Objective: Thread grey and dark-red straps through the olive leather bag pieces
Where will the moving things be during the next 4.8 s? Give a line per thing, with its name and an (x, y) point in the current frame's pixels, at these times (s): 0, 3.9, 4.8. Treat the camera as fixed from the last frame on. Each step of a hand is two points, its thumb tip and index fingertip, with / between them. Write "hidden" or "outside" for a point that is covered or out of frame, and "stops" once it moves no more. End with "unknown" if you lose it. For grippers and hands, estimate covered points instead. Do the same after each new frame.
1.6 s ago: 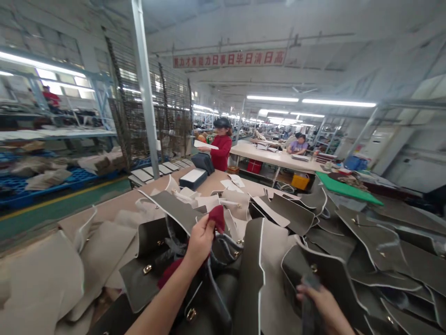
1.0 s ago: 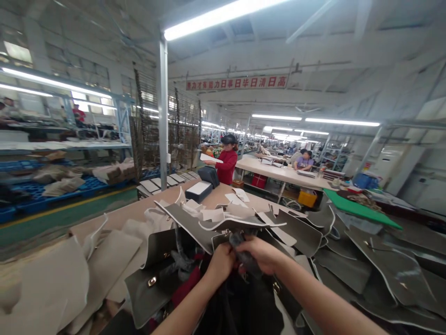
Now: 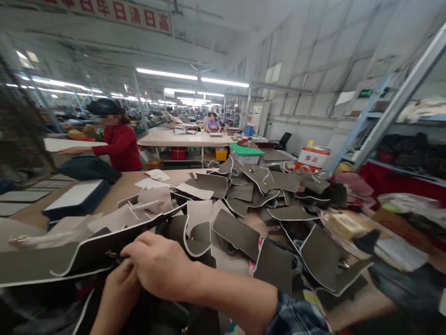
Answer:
olive leather bag piece with grey handle: (238, 237) hidden (183, 213)

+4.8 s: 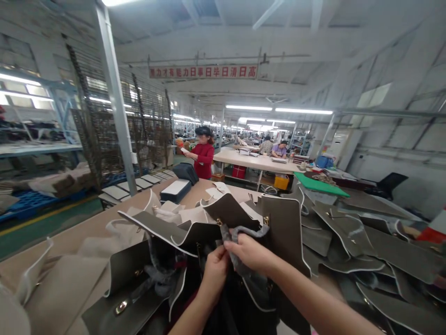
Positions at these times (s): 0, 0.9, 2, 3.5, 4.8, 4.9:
dark-red strap: hidden hidden (265, 249) (299, 278) (301, 276) (304, 279)
olive leather bag piece with grey handle: hidden hidden outside (339, 299) (329, 304) (332, 313)
left hand: (233, 249)/(237, 252) (239, 243)/(240, 235) (263, 252)/(257, 263) (300, 285)/(298, 271) (303, 280)/(298, 295) (305, 282)/(301, 296)
right hand: (226, 241)/(221, 239) (236, 256)/(234, 250) outside (315, 281)/(312, 285) outside outside

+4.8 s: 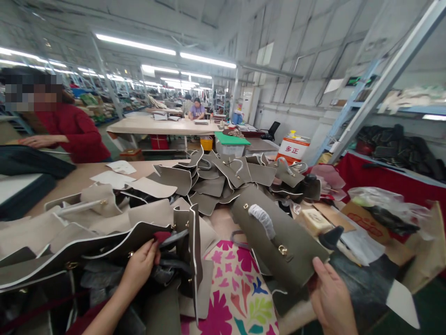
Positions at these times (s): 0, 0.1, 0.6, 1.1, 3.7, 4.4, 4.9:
dark-red strap: (162, 238) (163, 240) (78, 333) (67, 334) hidden hidden hidden
olive leather bag piece with grey handle: (275, 237) (256, 251) (182, 225) (187, 240) hidden hidden hidden
olive leather bag piece with grey handle: hidden hidden hidden hidden hidden (185, 198) (136, 161)
left hand: (160, 242)/(157, 257) (162, 243)/(159, 257) (159, 242)/(163, 244) (156, 244)/(165, 248) unknown
right hand: (313, 259)/(309, 258) (287, 257)/(285, 261) (197, 262)/(194, 252) unknown

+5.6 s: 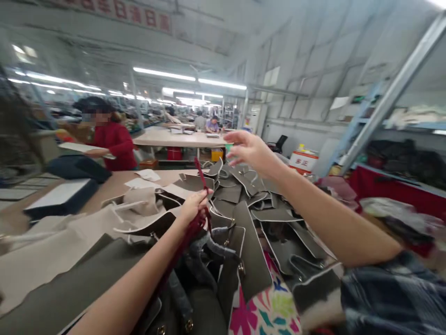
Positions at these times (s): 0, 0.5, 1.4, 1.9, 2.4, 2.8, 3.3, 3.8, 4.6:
dark-red strap: (203, 191) (255, 223) (258, 233) (247, 260) (238, 235) (242, 232) (242, 280) (237, 285) hidden
olive leather bag piece with grey handle: (296, 261) (301, 265) (298, 247) (276, 244) (264, 241) (264, 241) (264, 241) hidden hidden
olive leather bag piece with grey handle: (282, 216) (282, 216) (282, 216) (282, 216) (277, 219) (273, 202) (270, 216) (281, 242) hidden
left hand: (211, 189)/(215, 193) (253, 228)/(252, 235) (258, 233)/(250, 245) (253, 243)/(251, 253) (232, 238)/(231, 247) (237, 237)/(236, 247) (253, 247)/(251, 255) (251, 251)/(248, 256) (244, 244)/(242, 245)
right hand: (235, 154)/(226, 144) (294, 264)/(293, 263) (295, 241)/(292, 236) (251, 257)/(249, 250) (270, 229)/(271, 229) (275, 205)/(271, 206) (252, 226)/(243, 220) (255, 252)/(243, 234) (241, 241)/(233, 240)

